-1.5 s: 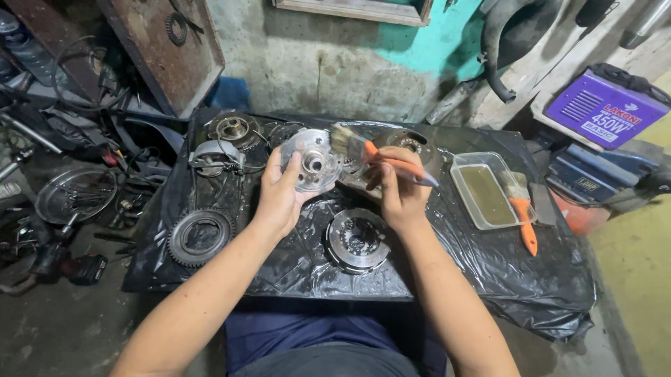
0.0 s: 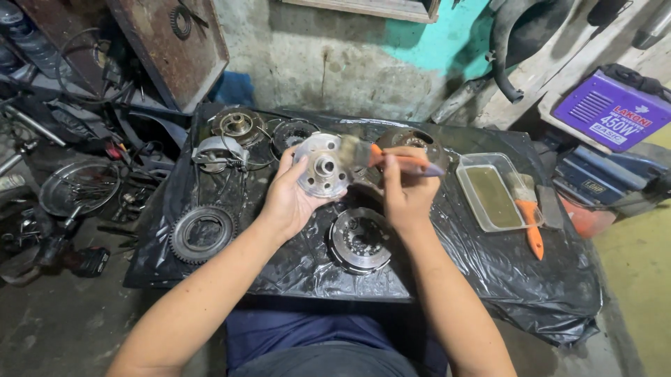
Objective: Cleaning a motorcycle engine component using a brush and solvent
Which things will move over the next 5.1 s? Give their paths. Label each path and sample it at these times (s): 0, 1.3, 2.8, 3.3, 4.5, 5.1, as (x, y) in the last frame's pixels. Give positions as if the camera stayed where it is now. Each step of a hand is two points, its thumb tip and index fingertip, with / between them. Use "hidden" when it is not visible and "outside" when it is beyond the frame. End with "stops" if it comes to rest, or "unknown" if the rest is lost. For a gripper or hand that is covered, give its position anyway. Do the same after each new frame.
round silver metal plate with holes and hub: (324, 167) (319, 163) (323, 168) (327, 169) (328, 160) (337, 175)
left hand: (306, 156)/(307, 147) (306, 151)/(305, 139) (313, 163)/(313, 144) (320, 166)/(319, 143) (317, 156)/(313, 134) (330, 141)/(343, 143)
right hand: (389, 154)/(386, 158) (382, 154)/(383, 154) (382, 150)/(380, 146) (389, 146)/(386, 144) (384, 148)/(387, 147) (397, 141)/(385, 142)

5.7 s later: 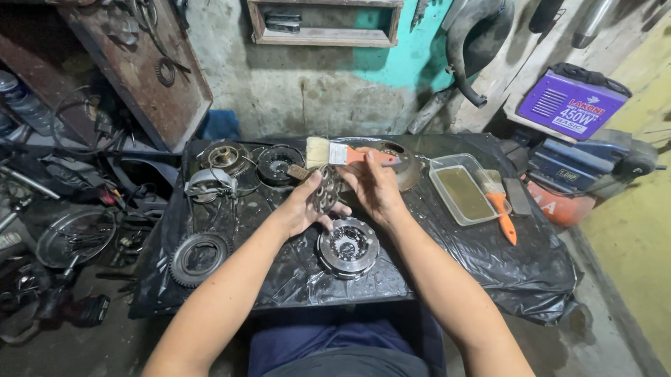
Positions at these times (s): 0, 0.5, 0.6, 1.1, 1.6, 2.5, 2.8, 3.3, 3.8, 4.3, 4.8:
round silver metal plate with holes and hub: (324, 192) (315, 182) (311, 178) (308, 177) (295, 169) (293, 164) (299, 173) (308, 182) (302, 175) (296, 172) (291, 168)
orange-handled paintbrush with blue tip: (351, 155) (352, 163) (355, 161) (346, 166) (363, 161) (338, 180) (354, 160) (349, 164) (363, 157) (344, 174) (339, 182)
left hand: (320, 167)/(344, 177) (286, 151)/(320, 144) (281, 148)/(315, 141) (288, 149)/(309, 139) (262, 147)/(295, 130) (262, 150)/(284, 126) (272, 152)/(296, 131) (301, 158)/(318, 141) (287, 156)/(305, 135) (284, 155)/(293, 131) (272, 152)/(286, 129)
right hand: (368, 150)/(356, 149) (363, 157)/(355, 156) (364, 158)/(356, 157) (355, 166)/(348, 160) (373, 159)/(366, 158) (347, 175)/(340, 174) (364, 160)/(357, 157) (363, 163)/(354, 157) (370, 156)/(368, 152) (359, 169)/(353, 174) (346, 176)/(341, 176)

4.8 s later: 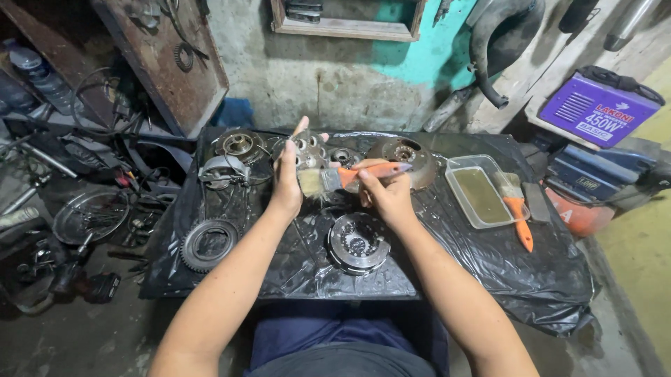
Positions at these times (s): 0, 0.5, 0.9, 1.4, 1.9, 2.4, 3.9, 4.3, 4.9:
round silver metal plate with holes and hub: (307, 159) (318, 170) (324, 170) (311, 164) (317, 170) (314, 166) (319, 173) (308, 164) (320, 173)
orange-handled paintbrush with blue tip: (354, 176) (376, 154) (359, 174) (363, 176) (379, 159) (366, 165) (366, 160) (361, 181) (373, 162)
left hand: (289, 142)/(305, 119) (305, 146)/(320, 125) (304, 146)/(325, 129) (289, 142)/(310, 121) (298, 145)/(321, 125) (292, 144)/(316, 121) (302, 149)/(317, 125) (284, 147)/(305, 121) (308, 149)/(321, 130)
right hand: (363, 171)/(358, 170) (380, 154)/(378, 151) (366, 166)/(359, 166) (363, 170)/(360, 172) (385, 154)/(382, 154) (376, 163)/(369, 159) (374, 158)/(369, 154) (362, 175)/(358, 178) (371, 163)/(366, 164)

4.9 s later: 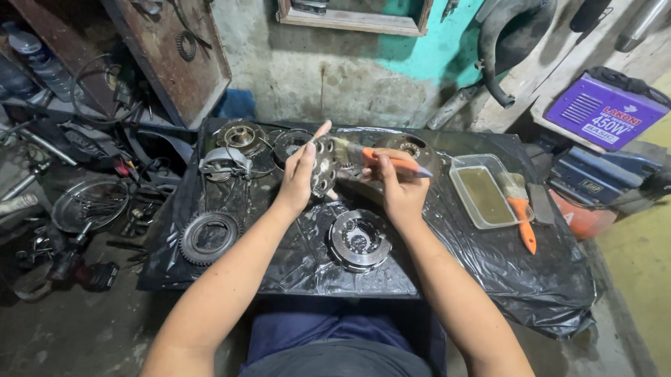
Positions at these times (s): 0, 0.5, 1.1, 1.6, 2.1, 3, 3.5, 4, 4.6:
round silver metal plate with holes and hub: (322, 168) (325, 168) (315, 158) (316, 162) (322, 168) (318, 165) (308, 160) (309, 161) (316, 168)
orange-handled paintbrush with blue tip: (377, 157) (381, 151) (359, 170) (358, 172) (382, 153) (374, 159) (356, 167) (367, 154) (371, 157)
left hand: (311, 143)/(324, 124) (315, 143)/(334, 125) (294, 135)/(315, 115) (296, 141)/(316, 121) (312, 144)/(328, 125) (308, 142)/(323, 121) (284, 143)/(299, 116) (285, 149)/(305, 116) (304, 145)/(319, 119)
right hand: (375, 159)/(370, 160) (393, 146)/(381, 146) (372, 161)/(358, 165) (373, 165)/(358, 166) (387, 152)/(377, 151) (371, 156)/(364, 158) (362, 167)/(357, 160) (383, 150)/(372, 160) (388, 152)/(373, 151)

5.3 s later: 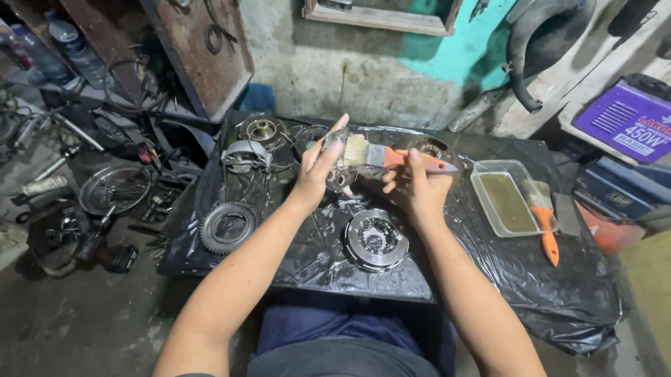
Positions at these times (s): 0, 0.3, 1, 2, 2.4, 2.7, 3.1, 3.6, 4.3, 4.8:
round silver metal plate with holes and hub: (338, 162) (341, 148) (330, 160) (333, 157) (330, 156) (340, 172) (333, 157) (331, 155) (334, 157) (339, 161)
orange-handled paintbrush with blue tip: (397, 158) (409, 157) (398, 166) (391, 172) (372, 179) (387, 173) (403, 167) (397, 166) (378, 182) (410, 158)
left hand: (340, 145)/(346, 115) (339, 129)/(344, 137) (318, 129)/(328, 136) (309, 127)/(356, 130) (307, 129)/(344, 125) (335, 140)/(359, 138) (311, 129)/(349, 121) (305, 127)/(345, 118) (303, 128)/(348, 124) (301, 128)/(360, 129)
right hand: (411, 151)/(396, 153) (423, 150)/(407, 153) (413, 161)/(403, 162) (391, 167)/(388, 168) (380, 178)/(376, 174) (389, 168)/(389, 165) (406, 159)/(402, 163) (397, 160)/(398, 162) (384, 175)/(382, 175) (409, 154)/(414, 155)

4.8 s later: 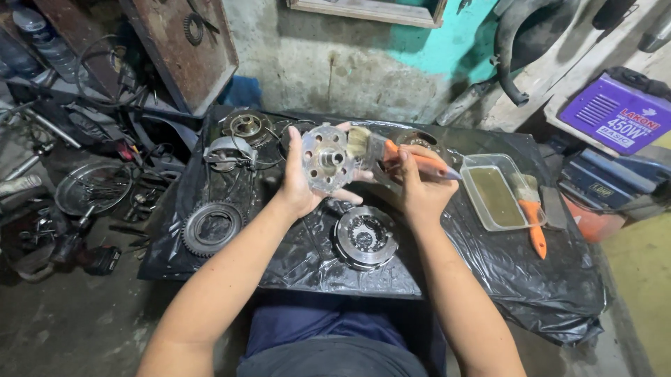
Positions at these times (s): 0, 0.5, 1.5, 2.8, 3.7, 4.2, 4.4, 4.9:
round silver metal plate with holes and hub: (327, 158) (334, 168) (328, 161) (332, 166) (339, 165) (361, 219) (363, 221) (366, 229)
orange-handled paintbrush with blue tip: (399, 154) (371, 176) (370, 176) (402, 156) (431, 145) (446, 140) stops
left hand: (287, 125)/(349, 125) (296, 132)/(356, 141) (292, 131)/(340, 126) (301, 134)/(347, 128) (336, 145)/(334, 145) (375, 205)/(377, 196) (373, 203)/(374, 192) (384, 242)/(374, 201)
right hand: (399, 150)/(404, 151) (375, 173)/(375, 170) (370, 169)/(373, 169) (404, 146)/(403, 157) (436, 134)/(435, 147) (453, 131)/(446, 144) stops

